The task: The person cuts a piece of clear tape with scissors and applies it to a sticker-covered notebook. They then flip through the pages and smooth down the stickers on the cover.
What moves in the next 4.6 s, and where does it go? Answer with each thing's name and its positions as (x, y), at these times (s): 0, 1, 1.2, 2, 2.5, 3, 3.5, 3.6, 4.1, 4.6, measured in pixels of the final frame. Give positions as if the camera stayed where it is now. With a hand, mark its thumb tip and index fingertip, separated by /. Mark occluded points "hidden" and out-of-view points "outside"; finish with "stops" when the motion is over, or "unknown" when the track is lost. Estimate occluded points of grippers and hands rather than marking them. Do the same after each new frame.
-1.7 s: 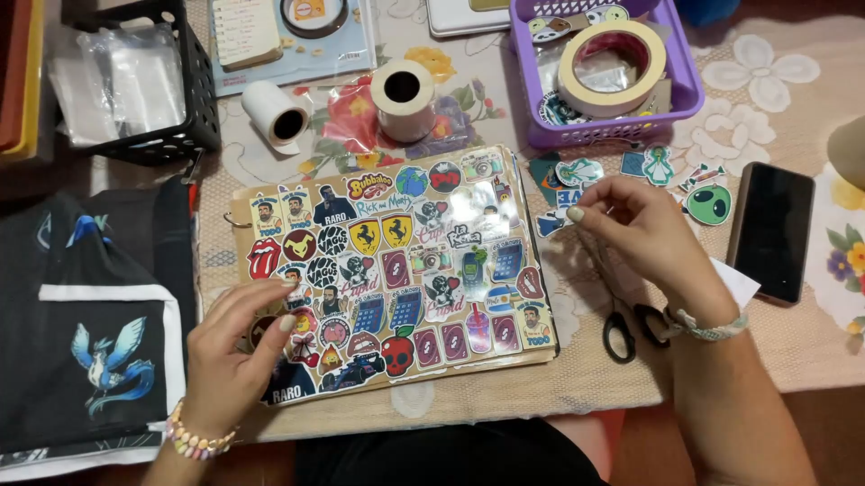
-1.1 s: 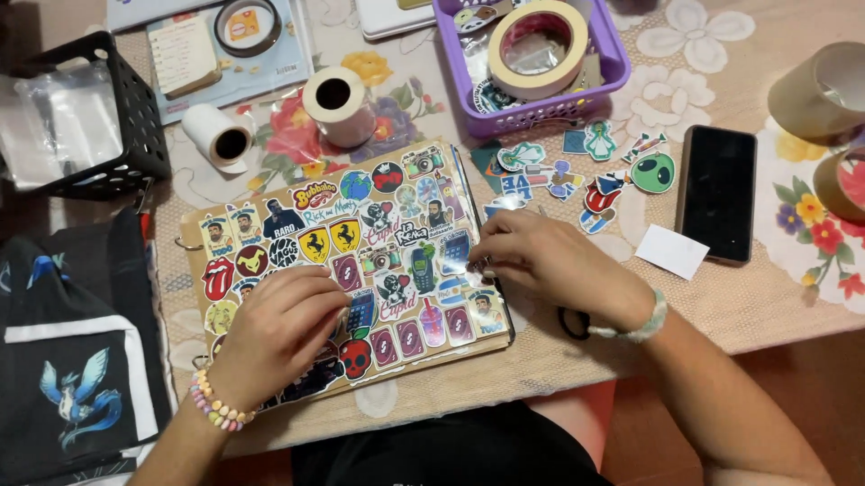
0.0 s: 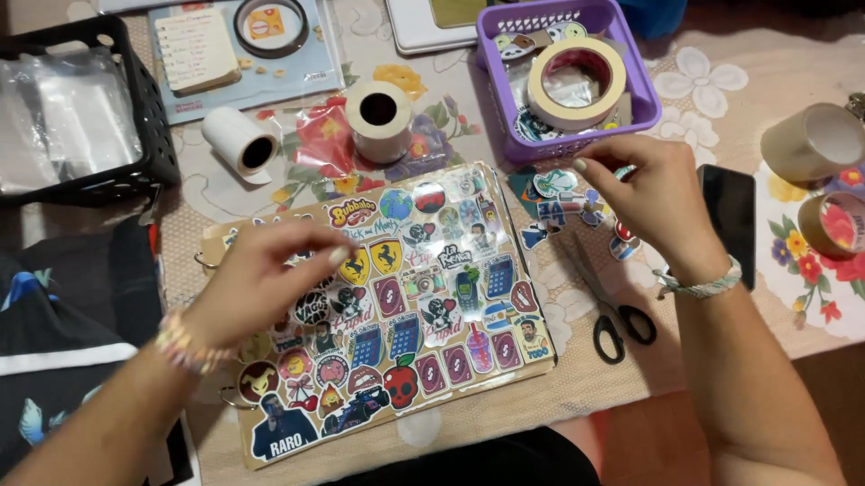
left hand: (342, 255)/(358, 245) (515, 118)/(483, 83) (510, 119)/(480, 81) (494, 41)/(495, 21) (486, 33)/(513, 21) (478, 32)/(504, 9) (352, 66)/(366, 48) (307, 129)/(324, 110) (219, 246)/(230, 226) (224, 297)/(234, 272)
right hand: (578, 161)/(578, 161) (526, 168)/(516, 157) (542, 161)/(535, 160) (635, 91)/(632, 98) (643, 60)/(646, 59) (653, 69)/(649, 57) (803, 135)/(810, 121) (863, 169)/outside (812, 183)/(815, 164) (860, 198)/outside

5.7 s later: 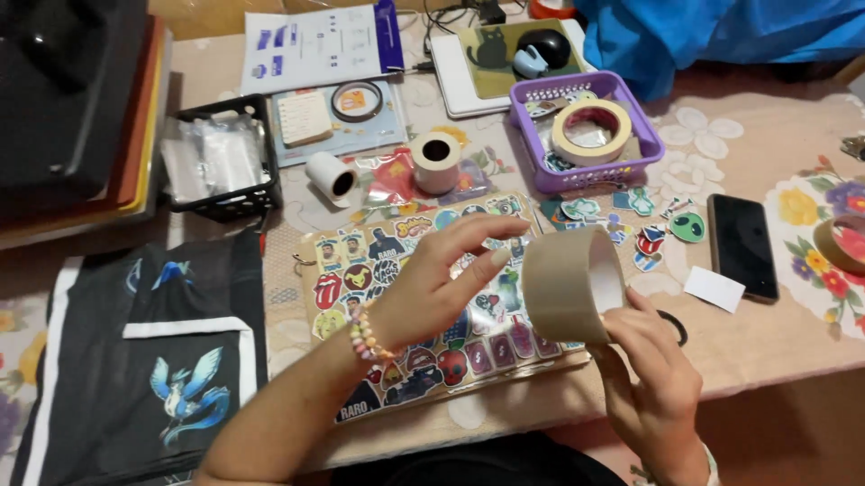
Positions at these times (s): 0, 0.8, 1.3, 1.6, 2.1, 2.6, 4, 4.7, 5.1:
black-handled scissors: (669, 324) (669, 324) (669, 324) (669, 324) (669, 324) (669, 324) (669, 324) (669, 324) (633, 311)
wide roll of clear tape: (574, 283) (523, 327) (491, 335) (482, 326) (489, 330) (492, 296) (472, 278) (450, 303) (449, 297)
left hand: (504, 255)/(528, 229) (456, 312)/(507, 220) (442, 303)/(470, 246) (449, 277)/(462, 240) (465, 288)/(472, 249) (460, 268)/(488, 213) (459, 236)/(458, 239) (451, 259)/(446, 267) (445, 243)/(454, 246)
right hand: (601, 342)/(598, 321) (552, 363)/(551, 368) (556, 351)/(553, 314) (527, 348)/(531, 338) (535, 350)/(526, 340) (507, 351)/(531, 309) (460, 321)/(481, 317) (582, 300)/(600, 268) (651, 346)/(644, 307)

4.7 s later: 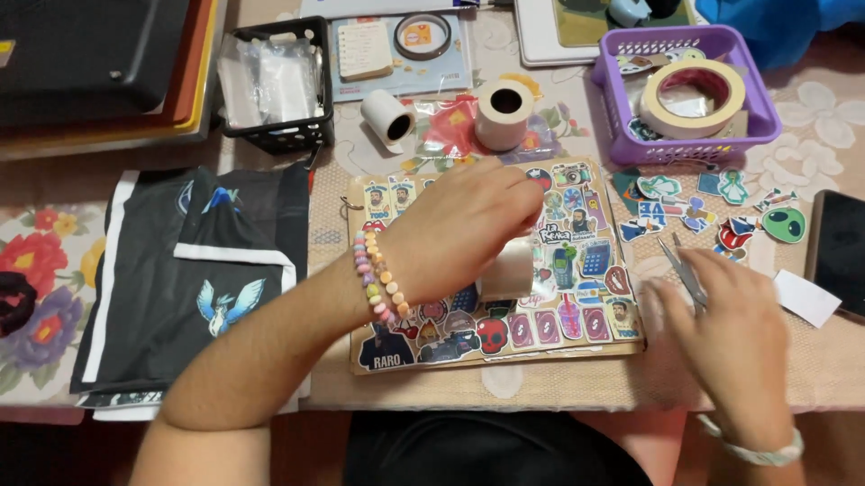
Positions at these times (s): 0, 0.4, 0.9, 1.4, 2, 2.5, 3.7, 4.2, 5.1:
black-handled scissors: (692, 286) (694, 307) (689, 309) (616, 218) (574, 225) (564, 221) (563, 211) (554, 200) (571, 207)
wide roll of clear tape: (506, 267) (501, 260) (500, 254) (498, 243) (502, 254) (502, 244) (507, 238) stops
left hand: (521, 219)/(515, 228) (512, 202)/(523, 206) (513, 182)/(519, 188) (491, 166)/(495, 173) (496, 182)/(523, 185) (536, 176)/(537, 178) unknown
right hand: (650, 286)/(678, 253) (712, 345)/(711, 303) (700, 354)/(709, 289) (687, 257)/(639, 195) (637, 254)/(606, 197) (620, 248)/(591, 188) (615, 237)/(598, 190) (614, 235)/(600, 183) (611, 230)/(606, 184)

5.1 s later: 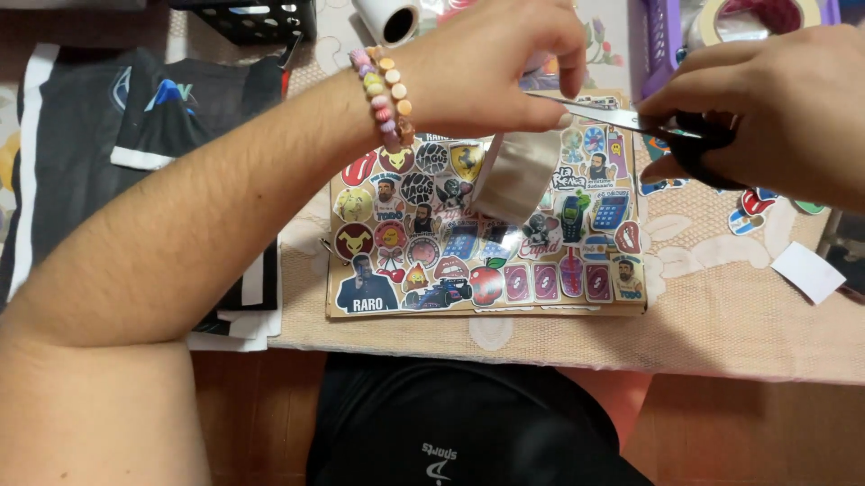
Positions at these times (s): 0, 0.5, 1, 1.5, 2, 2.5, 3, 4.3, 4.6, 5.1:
black-handled scissors: (646, 124) (633, 111) (670, 165) (643, 149) (646, 149) (612, 197) (607, 203) (634, 178) (645, 173) (661, 160)
left hand: (561, 116)/(563, 99) (540, 121)/(535, 105) (554, 100)/(546, 94) (557, 90)/(550, 85) (572, 87)/(563, 82) (693, 13)/(665, 18) (673, 7)/(643, 21) (550, 148)/(559, 136) (556, 139)/(565, 129) (565, 142)/(564, 123)
right hand: (640, 171)/(645, 113) (687, 135)/(657, 95) (657, 235)/(679, 167) (634, 214)/(647, 146) (639, 207)/(652, 141) (624, 241)/(629, 206) (668, 241)/(659, 220) (669, 207)/(681, 198) (705, 183)/(706, 203) (728, 164)/(725, 188)

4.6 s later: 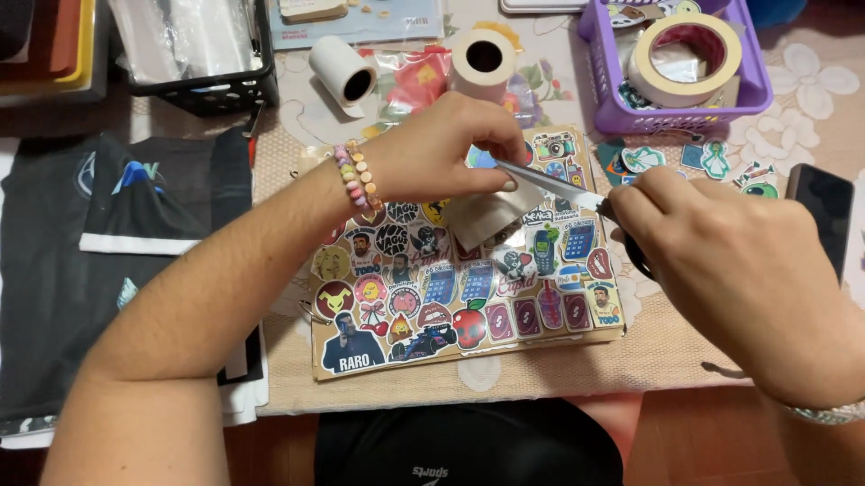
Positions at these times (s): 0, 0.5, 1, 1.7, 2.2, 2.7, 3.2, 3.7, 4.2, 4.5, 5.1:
black-handled scissors: (595, 204) (605, 194) (610, 258) (590, 230) (590, 224) (600, 224) (717, 287) (640, 284) (607, 257) (665, 255) (540, 229)
wide roll of clear tape: (492, 209) (493, 205) (495, 207) (491, 211) (494, 206) (492, 200) (513, 205) stops
small piece of clear tape: hidden hidden hidden hidden hidden (518, 159) (575, 170) (553, 197) (538, 181) (578, 167) (482, 186)
left hand: (509, 179)/(517, 170) (518, 181)/(515, 164) (533, 174)/(524, 170) (534, 169)/(523, 163) (544, 158)/(529, 156) (513, 166)/(574, 92) (562, 178)/(576, 169) (547, 201)/(600, 139) (531, 192)/(601, 118) (572, 191)/(594, 155) (488, 202)/(496, 151)
right hand: (649, 209)/(653, 228) (663, 194)/(664, 216) (598, 307)/(621, 264) (571, 275)/(599, 234) (585, 264)/(608, 238) (594, 270)/(611, 235) (676, 320)/(699, 284) (586, 319)/(612, 304) (560, 283)/(584, 272) (595, 275)/(630, 258) (490, 246)/(522, 228)

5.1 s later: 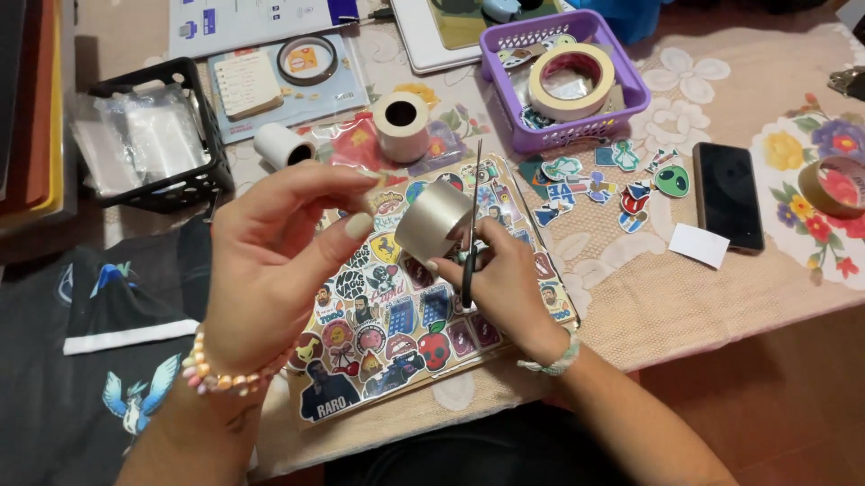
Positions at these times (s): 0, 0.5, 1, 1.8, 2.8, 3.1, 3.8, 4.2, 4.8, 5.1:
black-handled scissors: (472, 243) (578, 259) (636, 257) (534, 347) (533, 329) (526, 330) (595, 260) (545, 214) stops
wide roll of clear tape: (435, 223) (554, 228) (671, 251) stops
small piece of clear tape: (365, 212) (398, 273) (476, 290) (462, 280) (456, 265) (462, 284) (461, 278) (469, 287) (486, 275) (491, 277)
left hand: (374, 223)/(369, 183) (397, 282)/(382, 217) (470, 301)/(480, 281) (454, 290)/(466, 267) (453, 279)/(453, 257) (463, 290)/(461, 282) (459, 282)/(459, 277) (460, 290)/(461, 283) (454, 286)/(455, 254) (441, 295)/(425, 322)
right hand: (432, 267)/(457, 246) (558, 286)/(577, 268) (621, 298)/(637, 285) (528, 407)/(550, 377) (536, 338)/(552, 333) (534, 338)/(557, 337) (606, 295)/(608, 274) (495, 303)/(499, 273) (497, 279)/(501, 278) (502, 277)/(499, 286)

